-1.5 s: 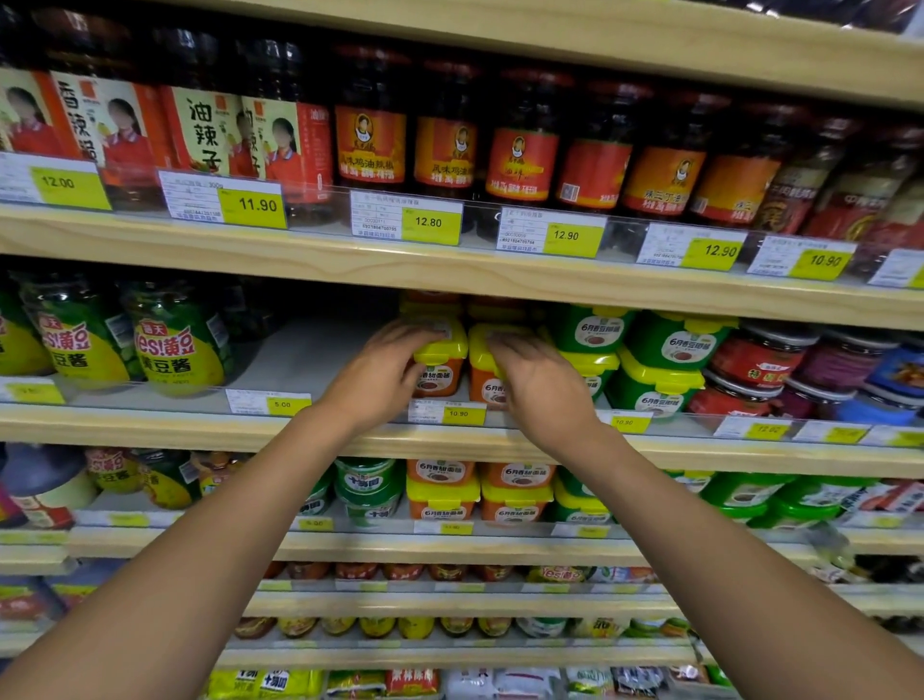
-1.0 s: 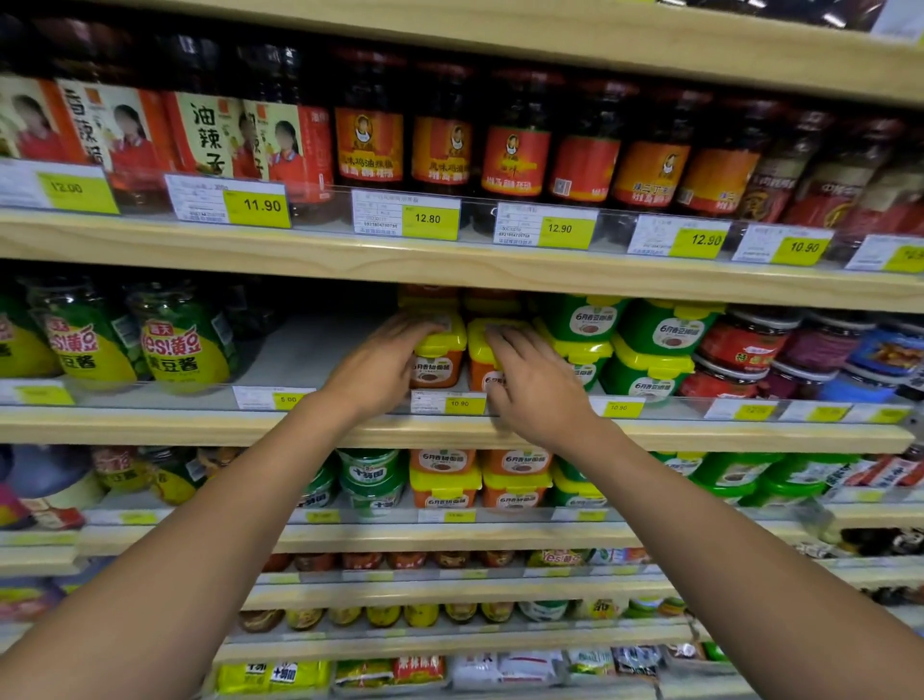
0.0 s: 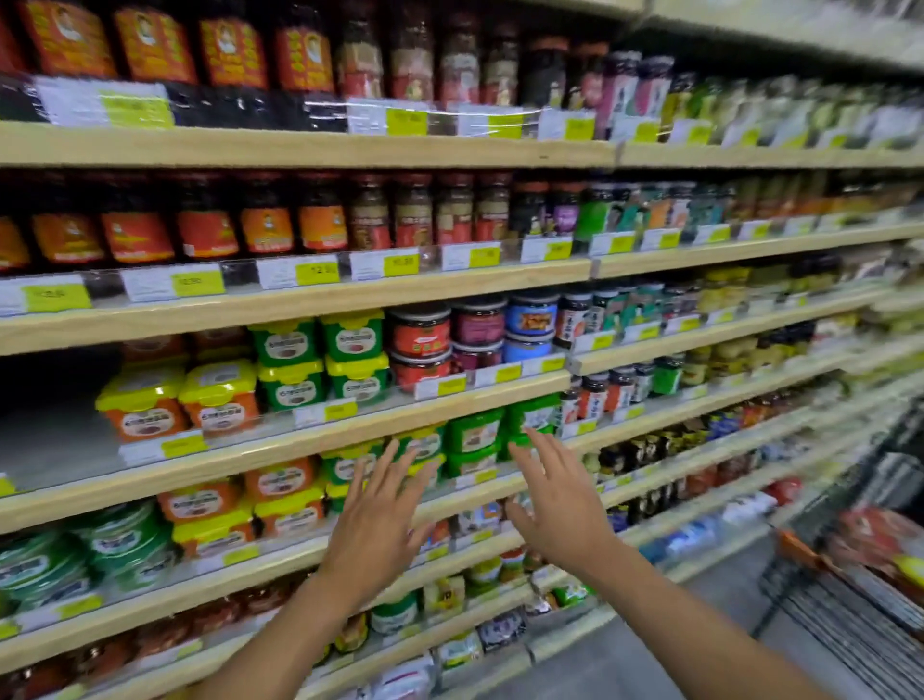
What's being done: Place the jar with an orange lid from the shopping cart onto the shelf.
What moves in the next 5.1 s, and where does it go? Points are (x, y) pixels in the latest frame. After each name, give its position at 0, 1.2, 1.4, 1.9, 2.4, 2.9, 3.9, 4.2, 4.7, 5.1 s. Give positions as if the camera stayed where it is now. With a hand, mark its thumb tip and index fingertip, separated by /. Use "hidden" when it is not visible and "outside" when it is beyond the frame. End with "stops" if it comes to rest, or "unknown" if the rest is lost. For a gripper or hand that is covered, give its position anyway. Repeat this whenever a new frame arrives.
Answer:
orange square tub with yellow lid: hidden outside outside outside outside outside (921, 582) (918, 582) outside outside
left hand: (441, 512)/(436, 454) outside outside outside outside outside outside outside/(907, 598) outside/(901, 549) outside
right hand: (505, 496)/(511, 438) outside outside outside outside outside outside outside outside outside

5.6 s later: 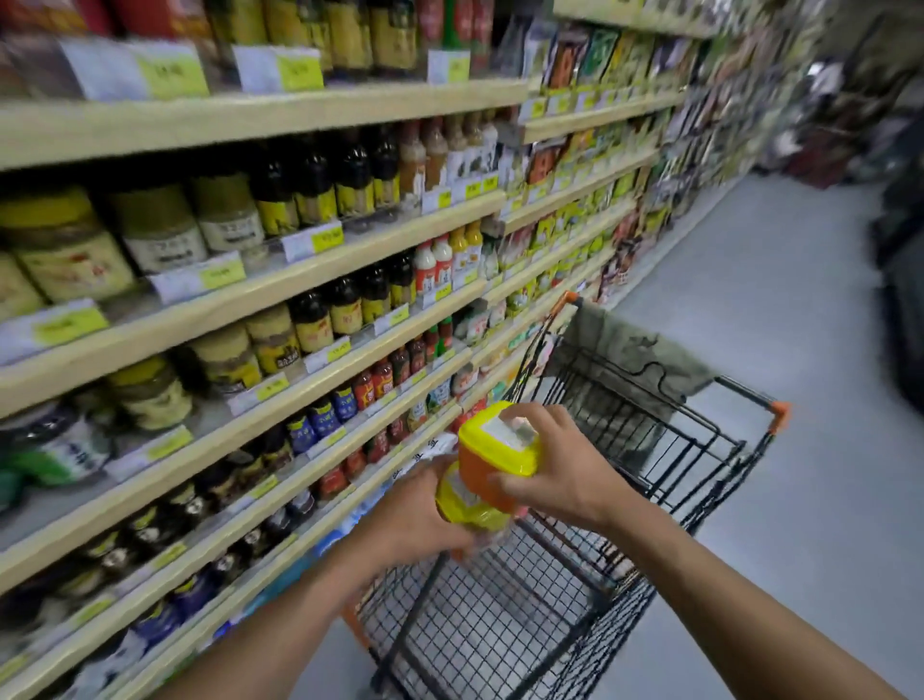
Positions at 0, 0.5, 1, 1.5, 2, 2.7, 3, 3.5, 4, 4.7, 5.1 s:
orange square tub with yellow lid: (469, 502) (446, 547) outside hidden hidden hidden hidden hidden hidden hidden hidden
orange square tub with yellow lid: (498, 453) (475, 453) outside hidden hidden hidden hidden hidden hidden hidden hidden
left hand: (493, 534)/(479, 469) (457, 572)/(436, 462) outside unknown
right hand: (495, 481)/(501, 414) (509, 495)/(471, 402) outside/(52, 651) unknown

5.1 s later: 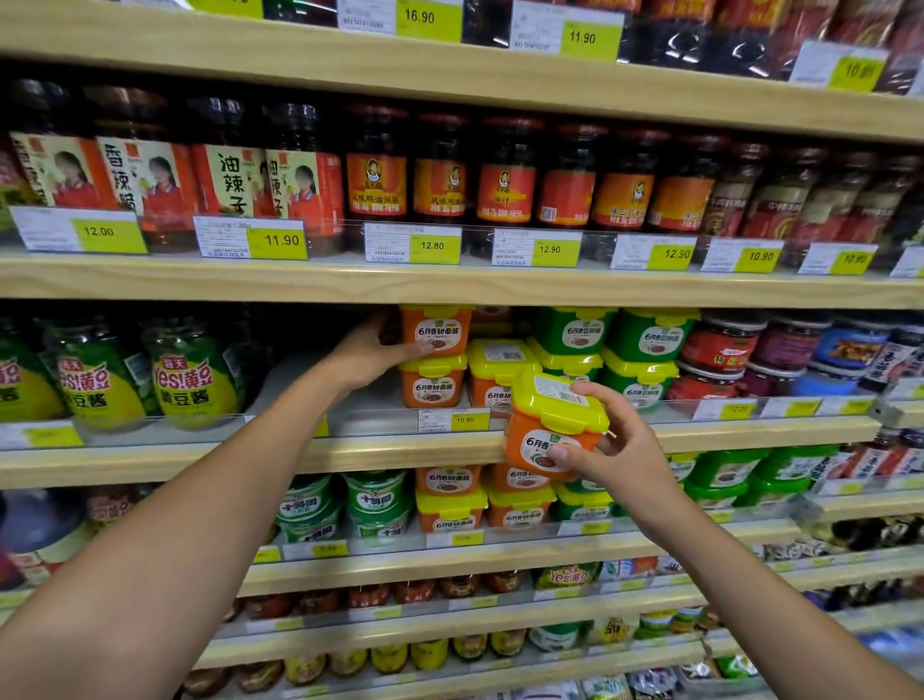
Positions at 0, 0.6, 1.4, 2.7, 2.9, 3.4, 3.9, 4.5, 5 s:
orange square tub with yellow lid: (554, 426) (561, 423) (541, 417) (513, 343) (513, 341) (511, 338) (512, 337) (514, 340) (505, 339)
left hand: (432, 346)/(415, 313) (429, 345)/(415, 313) (432, 352)/(417, 318) (492, 359)/(473, 319) (494, 357)/(473, 319) (491, 347)/(471, 323) (494, 345)/(476, 325) (481, 381)/(477, 336) (555, 485)/(551, 404)
right hand: (554, 451)/(570, 390) (561, 443)/(577, 385) (542, 440)/(557, 383) (511, 359)/(531, 333) (515, 355)/(529, 332) (523, 353)/(530, 331) (523, 349)/(529, 331) (521, 355)/(530, 332) (592, 459)/(608, 393)

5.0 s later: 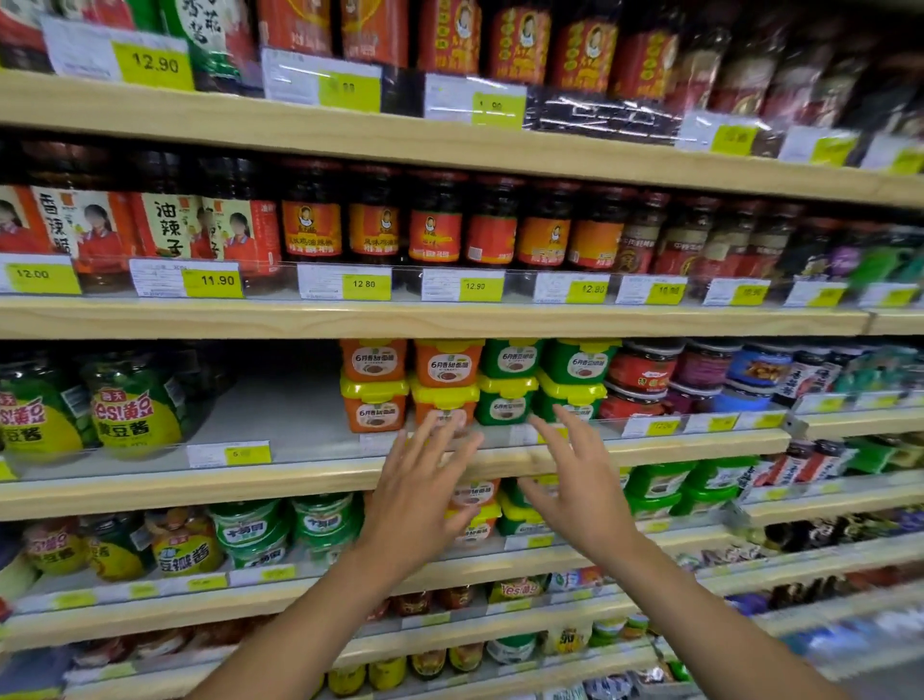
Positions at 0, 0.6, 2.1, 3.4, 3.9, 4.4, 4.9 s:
left hand: (483, 503)/(479, 427) outside/(848, 668) outside outside outside outside outside
right hand: (518, 477)/(533, 416) outside outside outside outside outside outside

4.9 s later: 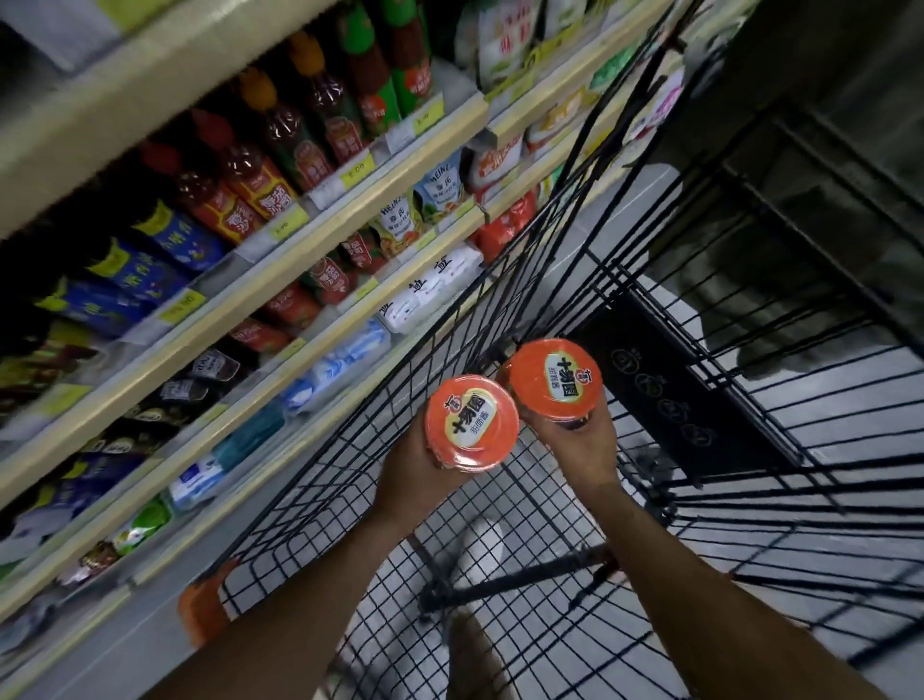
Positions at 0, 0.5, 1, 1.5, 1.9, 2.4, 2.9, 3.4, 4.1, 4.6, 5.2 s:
round jar with orange lid: (471, 423) (334, 434) hidden hidden hidden hidden hidden hidden hidden hidden hidden
round jar with orange lid: (554, 381) (526, 315) hidden hidden hidden hidden hidden hidden hidden hidden hidden
left hand: (490, 473)/(454, 398) (359, 527)/(279, 402) unknown
right hand: (515, 409)/(564, 373) (452, 411)/(515, 319) unknown

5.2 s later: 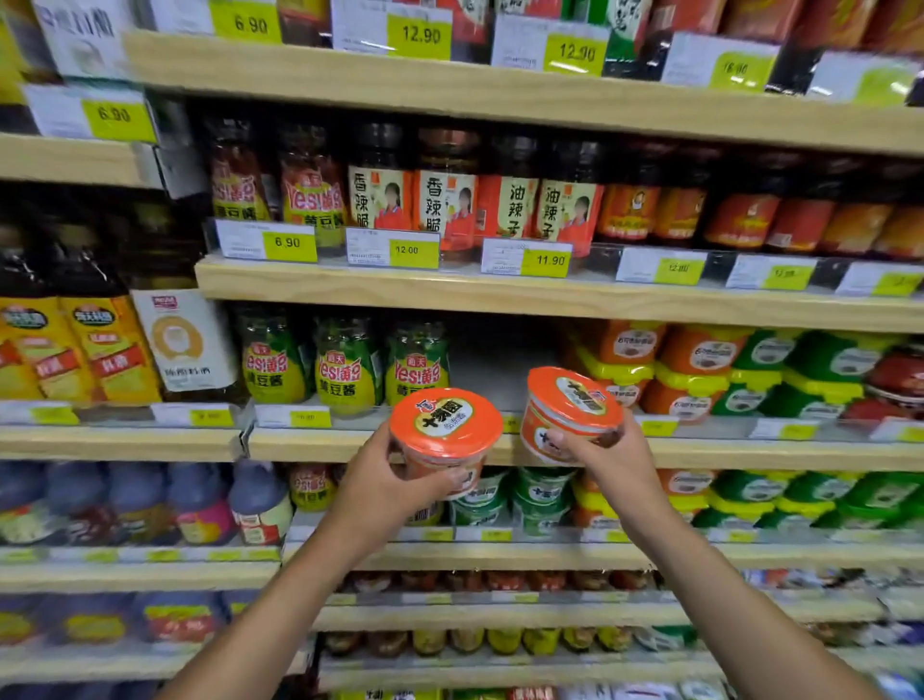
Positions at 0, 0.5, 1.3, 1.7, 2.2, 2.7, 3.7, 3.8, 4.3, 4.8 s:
round jar with orange lid: (445, 439) (418, 434) (420, 441) (427, 425) (427, 417) (489, 390) (539, 328) (537, 327) (535, 322) (535, 320)
round jar with orange lid: (570, 414) (518, 361) (514, 378) (515, 368) (516, 359) (521, 362) (529, 369) (529, 369) (524, 365) (522, 363)
left hand: (464, 474)/(432, 422) (439, 469)/(406, 415) (437, 477)/(409, 422) (450, 457)/(416, 408) (447, 448)/(419, 403) (511, 416)/(481, 382) (534, 347)/(518, 307) (533, 345)/(519, 303) (527, 337)/(514, 325) (524, 332)/(513, 328)
right hand: (549, 434)/(581, 399) (498, 362)/(525, 344) (526, 394)/(518, 359) (530, 374)/(518, 346) (522, 387)/(522, 345) (535, 396)/(517, 368) (531, 347)/(549, 322) (535, 344)/(549, 323) (540, 339)/(544, 335) (537, 340)/(549, 336)

